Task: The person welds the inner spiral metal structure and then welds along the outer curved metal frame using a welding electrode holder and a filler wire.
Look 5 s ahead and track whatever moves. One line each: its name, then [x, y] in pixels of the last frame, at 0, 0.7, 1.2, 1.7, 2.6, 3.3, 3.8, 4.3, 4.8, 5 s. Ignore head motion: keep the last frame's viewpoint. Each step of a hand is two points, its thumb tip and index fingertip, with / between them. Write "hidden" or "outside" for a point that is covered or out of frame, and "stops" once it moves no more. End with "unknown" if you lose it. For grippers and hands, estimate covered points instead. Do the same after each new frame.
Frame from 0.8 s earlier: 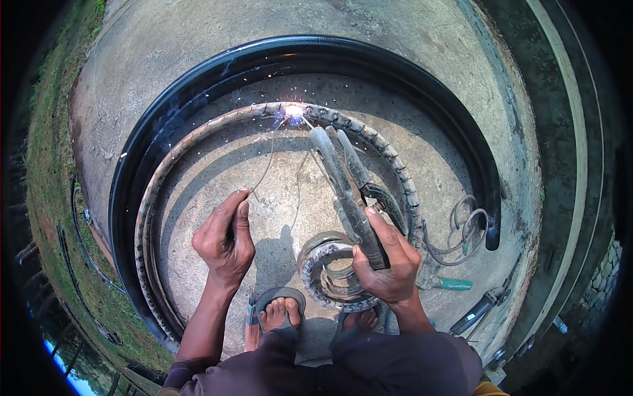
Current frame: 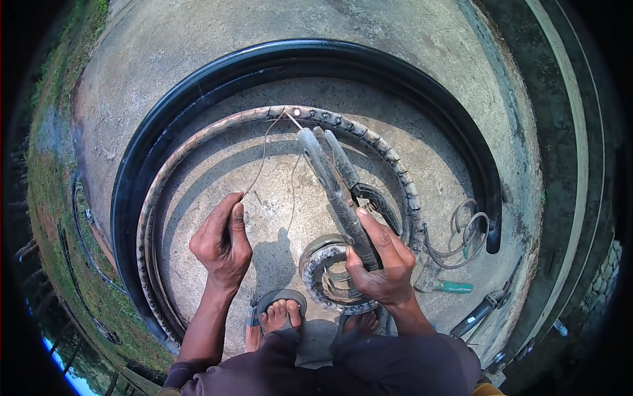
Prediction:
welding electrode holder: [341, 198] [339, 196] [337, 194] [348, 192] [322, 190] [322, 190] [426, 229] [420, 249] [402, 224] [399, 222]
thin filler wire: [264, 156] [263, 158] [262, 155] [252, 155] [253, 156] [254, 156] [306, 188] [362, 181] [340, 161] [342, 163]
left hand: [238, 205]/[237, 194] [236, 204]/[236, 193] [238, 204]/[237, 192] [230, 206]/[228, 195] [232, 202]/[230, 191] [233, 204]/[231, 193] [268, 239]/[268, 227] [320, 216]/[324, 205] [303, 200]/[308, 189] [305, 200]/[309, 190]
right hand: [354, 249]/[360, 209] [353, 246]/[360, 205] [352, 245]/[358, 203] [355, 246]/[367, 205] [338, 242]/[340, 200] [337, 243]/[342, 201] [411, 279]/[439, 251] [410, 290]/[436, 264] [402, 266]/[422, 238] [397, 267]/[417, 235]

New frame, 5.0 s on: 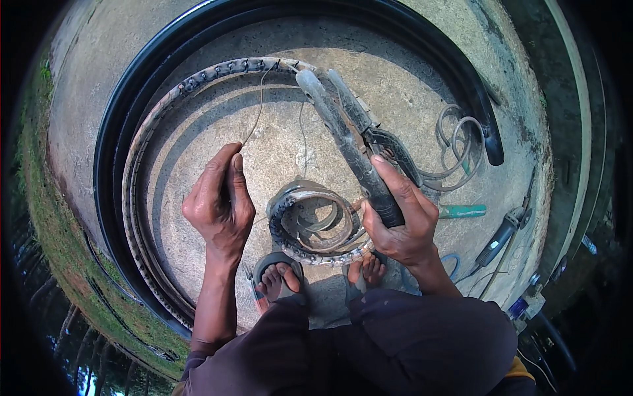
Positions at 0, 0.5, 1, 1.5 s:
right hand: [371, 202]/[377, 158] [367, 196]/[372, 151] [365, 195]/[371, 148] [361, 201]/[365, 153]

